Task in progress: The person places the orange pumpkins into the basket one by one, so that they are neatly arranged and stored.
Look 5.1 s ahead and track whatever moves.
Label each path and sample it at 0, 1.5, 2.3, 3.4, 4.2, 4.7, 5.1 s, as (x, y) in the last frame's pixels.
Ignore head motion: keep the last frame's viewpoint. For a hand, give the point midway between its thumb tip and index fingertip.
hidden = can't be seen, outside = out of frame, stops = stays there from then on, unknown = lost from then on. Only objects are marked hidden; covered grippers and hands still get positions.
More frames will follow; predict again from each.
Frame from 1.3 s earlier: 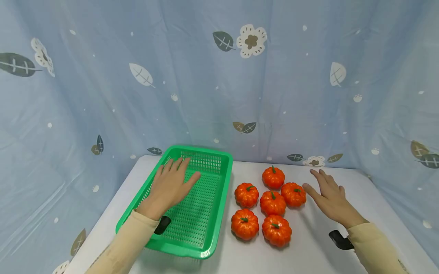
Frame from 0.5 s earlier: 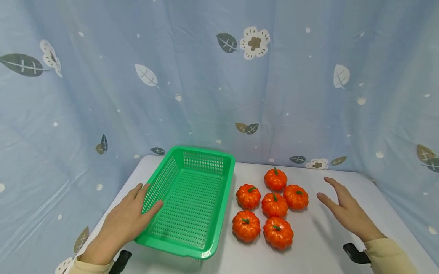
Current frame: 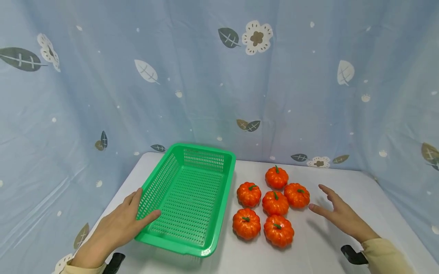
small orange pumpkin: (297, 196) (303, 193) (278, 176) (220, 178) (172, 191) (165, 203) (168, 208)
left hand: (145, 202) (142, 208) (140, 215) stops
right hand: (315, 196) (304, 191) (281, 175) (218, 177) (169, 191) (162, 206) (162, 209)

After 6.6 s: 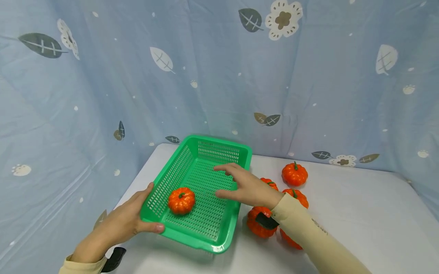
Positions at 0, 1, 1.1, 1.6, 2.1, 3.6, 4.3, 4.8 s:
small orange pumpkin: (294, 234) (294, 234) (294, 234) (294, 234) (294, 234) (297, 232) (265, 210) (218, 197)
right hand: (212, 182) (265, 198) (266, 199) (268, 204) (269, 210) (289, 236) (261, 212) (211, 199)

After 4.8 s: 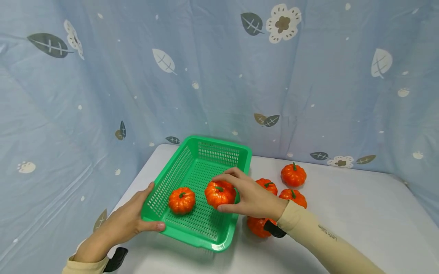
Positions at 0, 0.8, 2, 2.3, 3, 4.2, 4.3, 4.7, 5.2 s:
small orange pumpkin: (220, 194) (207, 213) stops
right hand: (212, 197) (201, 218) (203, 197) (221, 192) (241, 208) (246, 218) (248, 217) (253, 225) (254, 224)

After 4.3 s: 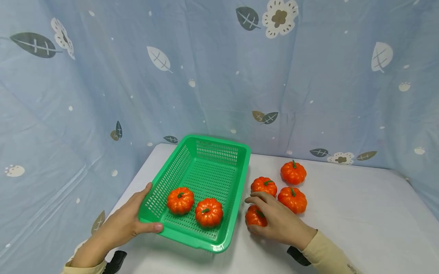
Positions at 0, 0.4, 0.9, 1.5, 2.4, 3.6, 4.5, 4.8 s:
small orange pumpkin: (259, 219) (261, 220) (258, 219) (261, 208) (247, 185) (199, 151) (191, 167) (191, 174)
right hand: (247, 217) (252, 224) (253, 223) (257, 211) (243, 188) (196, 152) (185, 166) (184, 174)

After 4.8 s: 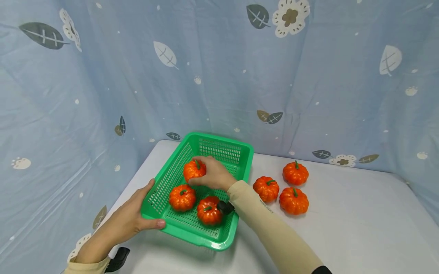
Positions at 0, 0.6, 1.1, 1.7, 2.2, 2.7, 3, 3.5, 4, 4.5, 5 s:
small orange pumpkin: (195, 172) (196, 175) (198, 182) stops
right hand: (188, 171) (189, 174) (190, 178) (190, 178) (189, 175) (187, 173) (187, 173) (193, 174) (206, 174) (237, 176) (266, 191)

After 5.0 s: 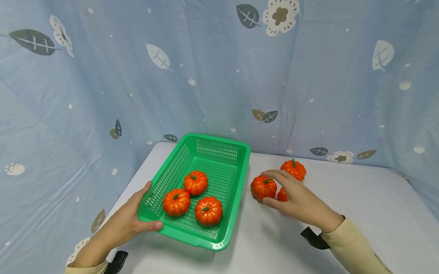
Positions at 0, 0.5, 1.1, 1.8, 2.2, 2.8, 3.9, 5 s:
small orange pumpkin: (287, 197) (287, 197) (290, 198) (294, 195) (295, 193) (293, 190) (281, 180) (249, 160)
right hand: (262, 189) (275, 196) (283, 201) (290, 201) (290, 198) (289, 197) (278, 183) (242, 165)

